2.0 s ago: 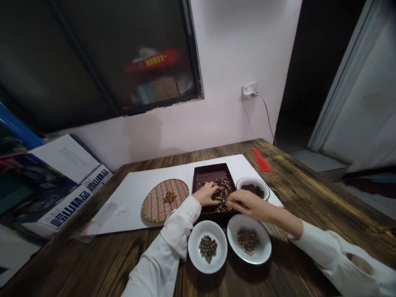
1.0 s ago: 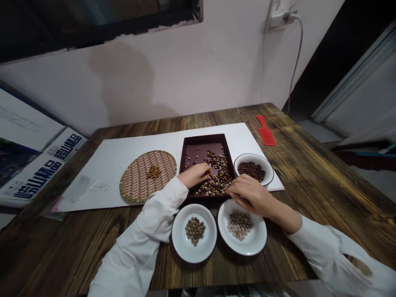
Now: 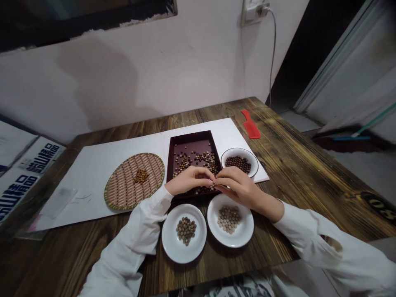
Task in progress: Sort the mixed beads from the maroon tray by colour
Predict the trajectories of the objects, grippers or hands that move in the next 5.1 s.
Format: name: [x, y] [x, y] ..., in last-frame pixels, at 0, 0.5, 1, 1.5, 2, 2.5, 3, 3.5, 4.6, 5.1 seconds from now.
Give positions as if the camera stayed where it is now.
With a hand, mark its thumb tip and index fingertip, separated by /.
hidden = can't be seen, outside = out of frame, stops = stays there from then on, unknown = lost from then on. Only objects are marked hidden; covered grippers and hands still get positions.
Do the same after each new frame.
dark brown bead: [214, 181] [213, 184] [240, 149] [244, 153] [242, 154] [242, 156] [241, 160] [241, 161] hidden hidden
right hand: [219, 186]/[213, 184] [217, 187]/[213, 186] [241, 150]/[241, 148] [245, 154]/[245, 154] [244, 155]/[243, 154] [244, 156]/[243, 157] [244, 161]/[241, 161] [244, 161]/[241, 161] [242, 153]/[240, 155] [241, 149]/[240, 154]

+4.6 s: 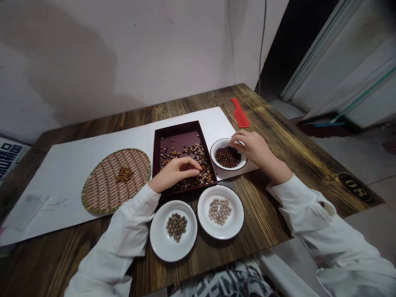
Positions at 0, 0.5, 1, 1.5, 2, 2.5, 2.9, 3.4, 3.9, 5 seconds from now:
amber bead: hidden hidden hidden [201, 172] [200, 171] [175, 156] [115, 152] hidden hidden hidden
left hand: [201, 172]/[199, 171] [201, 172]/[200, 171] [200, 171]/[200, 171] [200, 171]/[200, 171] [201, 174]/[200, 171] [174, 158]/[175, 156] [115, 154]/[117, 150] [125, 162]/[128, 159] [130, 164]/[132, 160] [137, 156]/[135, 159]
right hand: [232, 144]/[230, 145] [231, 140]/[229, 144] [231, 140]/[230, 144] [224, 146]/[224, 146] [206, 179]/[204, 177] [206, 181]/[203, 180] stops

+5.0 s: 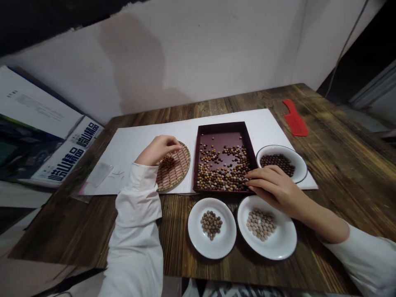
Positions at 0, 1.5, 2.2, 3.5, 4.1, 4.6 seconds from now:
left hand: [184, 148]/[180, 150] [259, 210]/[259, 216] [254, 208]/[253, 214] [268, 222]/[264, 222] [256, 206]/[255, 209] [256, 208]/[254, 209]

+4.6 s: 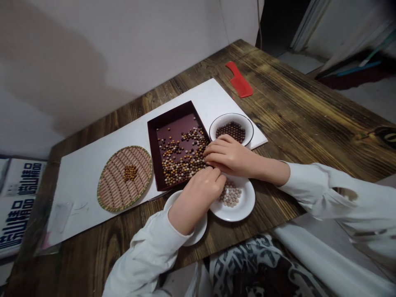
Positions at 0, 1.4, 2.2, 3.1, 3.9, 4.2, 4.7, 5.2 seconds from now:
left hand: [219, 182]/[220, 183] [226, 201]/[228, 198] [218, 191]/[214, 195] [221, 193]/[218, 196] [221, 200]/[219, 203] [224, 199]/[220, 201] [218, 187]/[215, 190] [216, 191]/[216, 192]

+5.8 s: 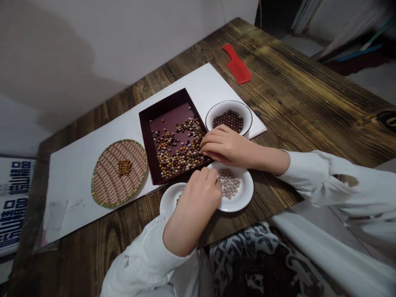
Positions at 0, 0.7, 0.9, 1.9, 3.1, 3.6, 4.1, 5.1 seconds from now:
left hand: [215, 184]/[213, 185] [217, 198]/[216, 202] [217, 195]/[215, 199] [216, 183]/[212, 187] [215, 189]/[212, 192] [215, 189]/[214, 190] [215, 190]/[215, 192] [215, 187]/[215, 188]

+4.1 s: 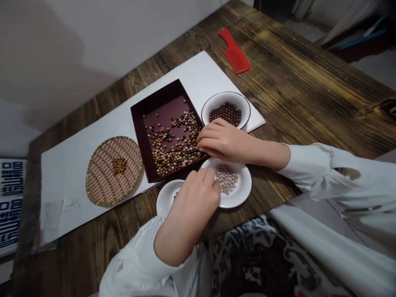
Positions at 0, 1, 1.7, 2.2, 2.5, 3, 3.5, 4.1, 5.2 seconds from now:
left hand: [213, 186]/[213, 188] [212, 183]/[212, 184] [213, 184]/[212, 184] [214, 183]/[212, 184] [218, 189]/[217, 192] [221, 197]/[219, 200] [210, 182]/[208, 184] [213, 183]/[212, 183] [221, 195]/[221, 197]

